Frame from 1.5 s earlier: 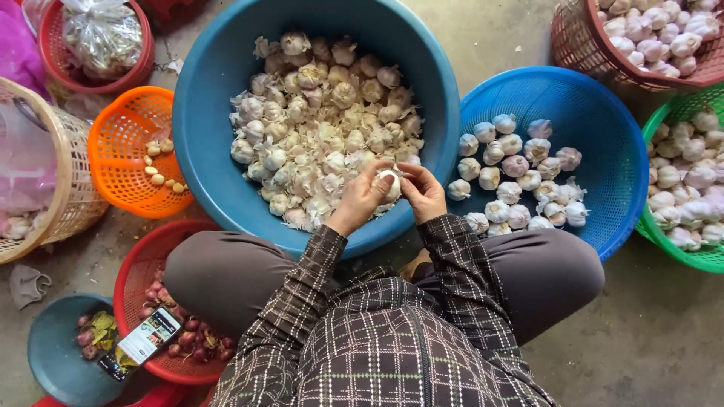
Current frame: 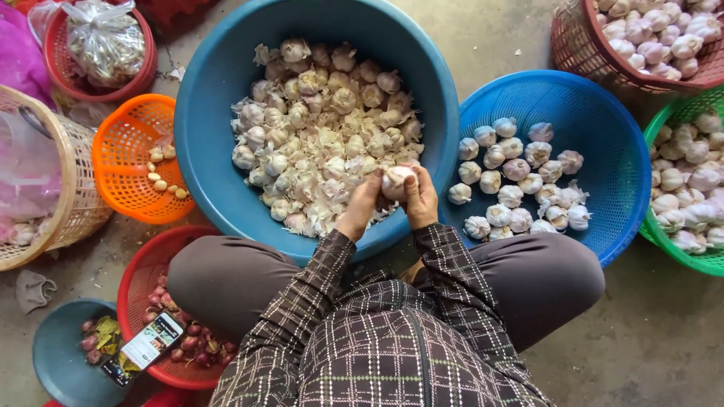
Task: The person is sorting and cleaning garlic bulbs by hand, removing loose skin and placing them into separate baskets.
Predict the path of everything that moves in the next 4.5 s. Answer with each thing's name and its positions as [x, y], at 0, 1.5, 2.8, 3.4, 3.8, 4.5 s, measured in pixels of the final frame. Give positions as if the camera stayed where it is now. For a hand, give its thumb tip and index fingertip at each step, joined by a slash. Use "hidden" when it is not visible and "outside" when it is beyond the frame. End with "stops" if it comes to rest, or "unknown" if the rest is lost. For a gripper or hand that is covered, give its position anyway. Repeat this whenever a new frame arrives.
garlic bulb: [397, 182] [390, 179] [375, 187] [381, 178] [411, 170] hidden
left hand: [376, 174]/[390, 190] [385, 183]/[386, 187] [361, 166]/[381, 167] [400, 195]/[381, 151] [381, 183]/[367, 157] [393, 178]/[374, 159]
right hand: [406, 170]/[400, 162] [410, 171]/[405, 167] [401, 201]/[387, 174] [398, 189]/[396, 187] [422, 152]/[419, 153] [407, 178]/[411, 166]

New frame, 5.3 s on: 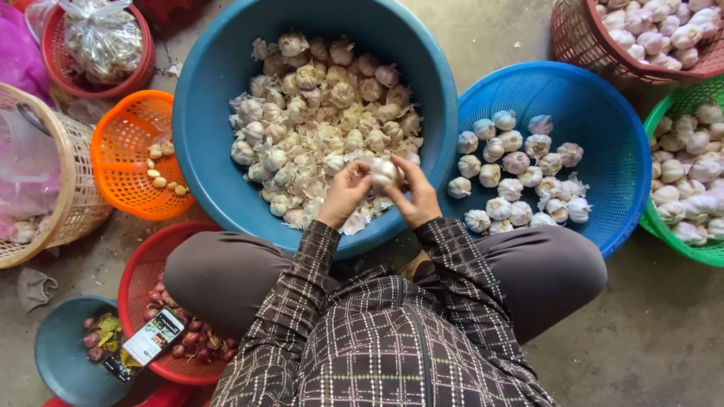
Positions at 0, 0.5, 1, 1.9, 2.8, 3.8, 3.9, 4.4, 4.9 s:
garlic bulb: [382, 173] [410, 180] [403, 174] hidden hidden hidden hidden hidden hidden
garlic bulb: hidden hidden hidden [375, 171] [496, 143] hidden hidden hidden hidden
garlic bulb: hidden hidden hidden hidden hidden [388, 160] [389, 160] [388, 161] [512, 140]
left hand: [375, 177]/[377, 170] [382, 168]/[382, 151] [395, 183]/[382, 181] [369, 161]/[375, 162] [346, 184]/[339, 171] [377, 162]/[372, 149] [376, 163]/[370, 152] [372, 169]/[367, 164] [386, 192]/[385, 171]
right hand: [381, 191]/[392, 158] [437, 161]/[396, 159] [418, 158]/[396, 154] [398, 171]/[402, 159] [492, 148]/[474, 144] [380, 175]/[399, 141] [380, 175]/[397, 142] [385, 168]/[396, 145] [503, 152]/[484, 144]

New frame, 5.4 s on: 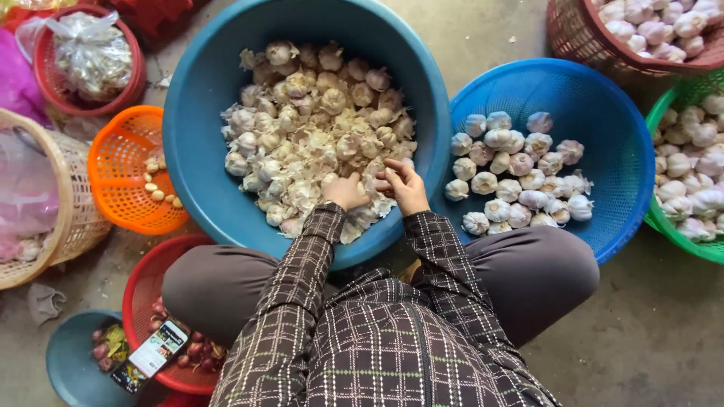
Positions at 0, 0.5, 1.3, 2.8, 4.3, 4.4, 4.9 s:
garlic bulb: hidden [375, 168] [378, 184] [379, 189] hidden hidden hidden
left hand: [368, 196]/[356, 182] [358, 158]/[365, 155] [374, 172]/[379, 165] [397, 206]/[378, 175] [365, 224]/[352, 197] [364, 224]/[352, 196] [335, 179]/[339, 169]
right hand: [387, 170]/[387, 161] [373, 179]/[387, 151] [385, 168]/[382, 172] [399, 166]/[397, 174] [413, 164]/[382, 166] [391, 170]/[381, 170] [368, 176]/[368, 174]

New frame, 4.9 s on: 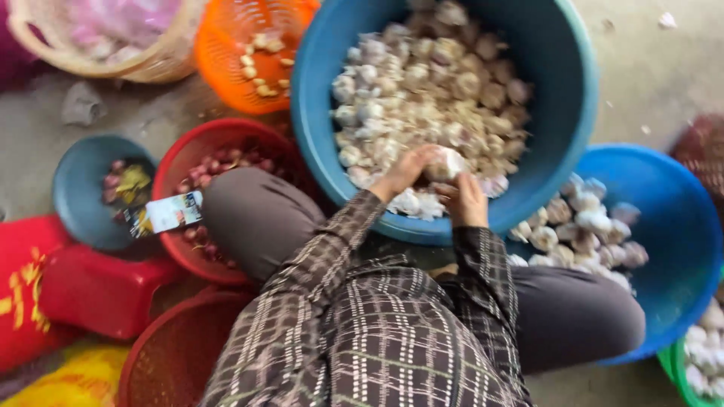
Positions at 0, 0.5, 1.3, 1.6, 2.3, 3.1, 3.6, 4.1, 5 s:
garlic bulb: [443, 165] [433, 166] [416, 179] [427, 172] [612, 252] stops
garlic bulb: hidden hidden hidden hidden hidden [442, 171] [441, 179] [445, 175] [458, 187]
left hand: [432, 156]/[440, 148] [421, 189]/[432, 153] [437, 171]/[435, 186] [426, 165]/[430, 187] [426, 218]/[420, 200] [416, 178]/[437, 148] [436, 160]/[431, 196] [436, 159]/[423, 188] [452, 203]/[436, 195]
right hand: [465, 172]/[462, 169] [449, 173]/[443, 156] [458, 161]/[448, 177] [461, 165]/[447, 168] [564, 194]/[552, 182] [444, 179]/[454, 161] [456, 179]/[453, 176] [431, 183]/[449, 159] [486, 173]/[447, 171]

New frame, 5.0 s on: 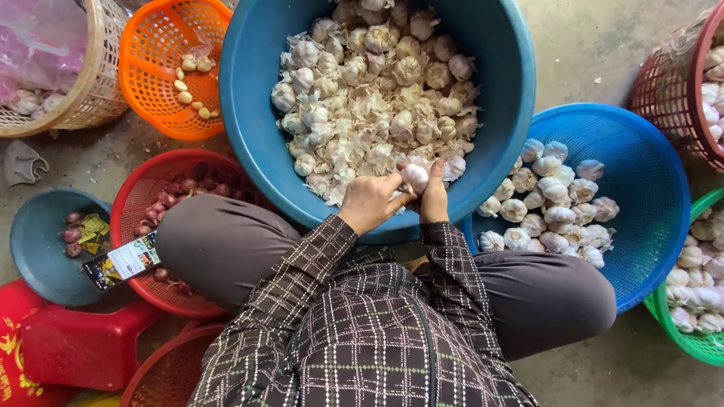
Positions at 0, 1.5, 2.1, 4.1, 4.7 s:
garlic bulb: [414, 177] [402, 181] [404, 163] hidden hidden
left hand: [409, 197]/[392, 192] [402, 189]/[390, 212] [384, 165]/[380, 200] [356, 155]/[355, 158] [385, 157]/[394, 162]
right hand: [438, 158]/[402, 163] [425, 161]/[412, 189] [406, 171]/[401, 158] [468, 166]/[469, 161] [406, 185]/[408, 165]

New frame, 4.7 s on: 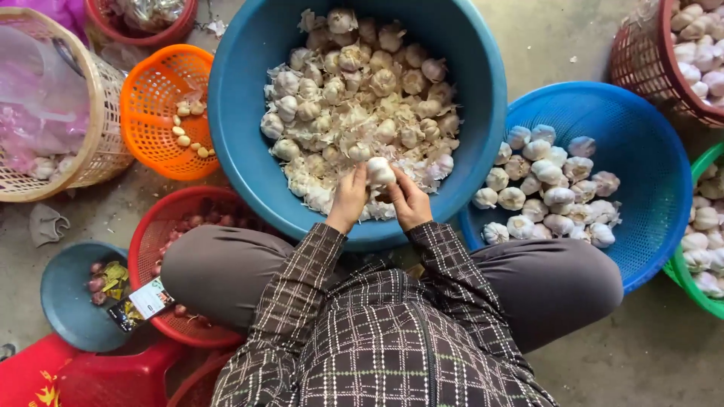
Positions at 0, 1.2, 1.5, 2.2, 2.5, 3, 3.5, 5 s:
garlic bulb: [380, 172] [400, 188] [408, 183] hidden hidden hidden hidden hidden
garlic bulb: hidden hidden hidden [374, 164] [393, 168] [383, 177] stops
left hand: [363, 163]/[375, 167] [385, 167]/[394, 192] [404, 188]/[403, 195] [375, 171]/[375, 157] [379, 161]/[388, 158] [369, 171]/[378, 163] [371, 156]/[380, 182] [370, 153]/[388, 163]
right hand: [389, 186]/[388, 167] [418, 169]/[400, 171] [419, 162]/[408, 172] [421, 164]/[416, 159] [413, 165]/[409, 164] [403, 172]/[396, 170] [383, 188]/[386, 168] [371, 197]/[389, 163]

